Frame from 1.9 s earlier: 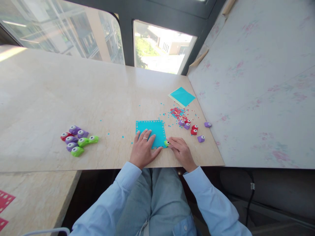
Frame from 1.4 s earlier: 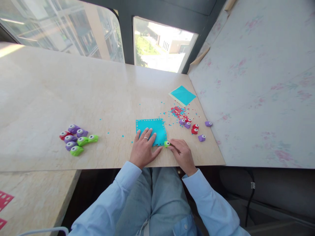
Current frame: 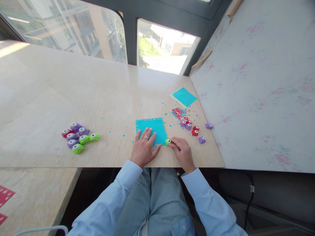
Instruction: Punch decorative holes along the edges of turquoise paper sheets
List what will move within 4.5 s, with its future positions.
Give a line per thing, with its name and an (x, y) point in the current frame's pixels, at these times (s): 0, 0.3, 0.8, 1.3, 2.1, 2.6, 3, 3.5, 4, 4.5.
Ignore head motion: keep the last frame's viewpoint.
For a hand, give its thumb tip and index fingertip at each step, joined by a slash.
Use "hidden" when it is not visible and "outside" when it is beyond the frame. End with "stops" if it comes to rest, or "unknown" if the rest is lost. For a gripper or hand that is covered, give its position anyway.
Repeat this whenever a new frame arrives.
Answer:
green craft punch: (168, 142) (168, 141) (168, 141) (167, 141) (169, 141) (168, 142) (171, 140) (175, 146) (156, 160) (126, 152)
left hand: (160, 144)/(157, 134) (160, 145)/(157, 134) (160, 145)/(157, 134) (160, 145)/(157, 134) (160, 145)/(157, 134) (159, 146)/(156, 135) (159, 145)/(156, 135) (154, 143)/(154, 135) (154, 160)/(157, 155) (134, 154)/(125, 147)
right hand: (171, 143)/(168, 139) (171, 143)/(168, 139) (172, 138)/(175, 143) (167, 141)/(175, 145) (166, 142)/(174, 146) (170, 139)/(175, 143) (173, 143)/(170, 139) (176, 146)/(175, 142) (158, 164)/(156, 155) (175, 156)/(171, 152)

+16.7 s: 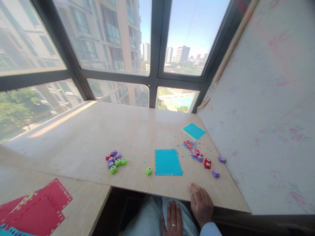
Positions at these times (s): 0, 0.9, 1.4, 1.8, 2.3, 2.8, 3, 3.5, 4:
turquoise sheet with punched edges: (168, 162) (168, 162) (168, 162) (168, 162) (167, 161) (170, 162) (173, 161) (174, 165) (171, 164)

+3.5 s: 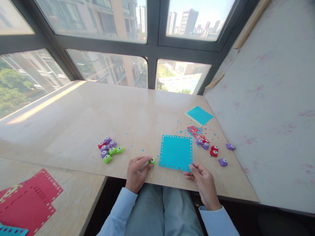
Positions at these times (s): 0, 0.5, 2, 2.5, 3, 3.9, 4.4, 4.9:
turquoise sheet with punched edges: (176, 153) (173, 152) (186, 153) (177, 131) (161, 120) (158, 131) (155, 133) (142, 142)
left hand: (151, 163)/(152, 158) (151, 163)/(152, 159) (151, 161)/(146, 152) (151, 163)/(145, 151) (148, 167)/(145, 153) (151, 167)/(146, 153) (147, 166)/(142, 154) (133, 156)/(132, 157)
right hand: (189, 164)/(189, 164) (184, 163)/(185, 162) (198, 170)/(198, 170) (190, 141)/(188, 143) (174, 128)/(173, 132) (173, 141)/(173, 144) (169, 147)/(169, 150) (169, 159)/(166, 157)

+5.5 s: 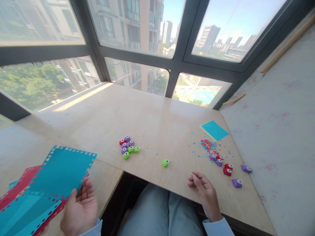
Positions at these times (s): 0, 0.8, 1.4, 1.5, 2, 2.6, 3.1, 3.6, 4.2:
turquoise sheet with punched edges: (63, 172) (70, 174) hidden hidden hidden hidden hidden hidden hidden
plain turquoise paper sheet: (215, 130) (215, 130) (215, 130) (215, 130) (214, 127) (213, 128) (218, 121) (238, 152) (198, 198)
left hand: (78, 188)/(79, 185) (145, 172)/(144, 169) (171, 158)/(166, 154) (171, 158)/(166, 154) (170, 157)/(167, 155) (170, 157)/(167, 155) (170, 156)/(166, 154) (168, 164)/(166, 160) (189, 190)/(186, 195)
right hand: (195, 176)/(193, 173) (201, 176)/(195, 175) (218, 133)/(219, 131) (215, 133)/(217, 130) (213, 135)/(215, 136) (211, 137)/(214, 136) (223, 127)/(223, 129) (250, 172)/(245, 169) (229, 218)/(209, 207)

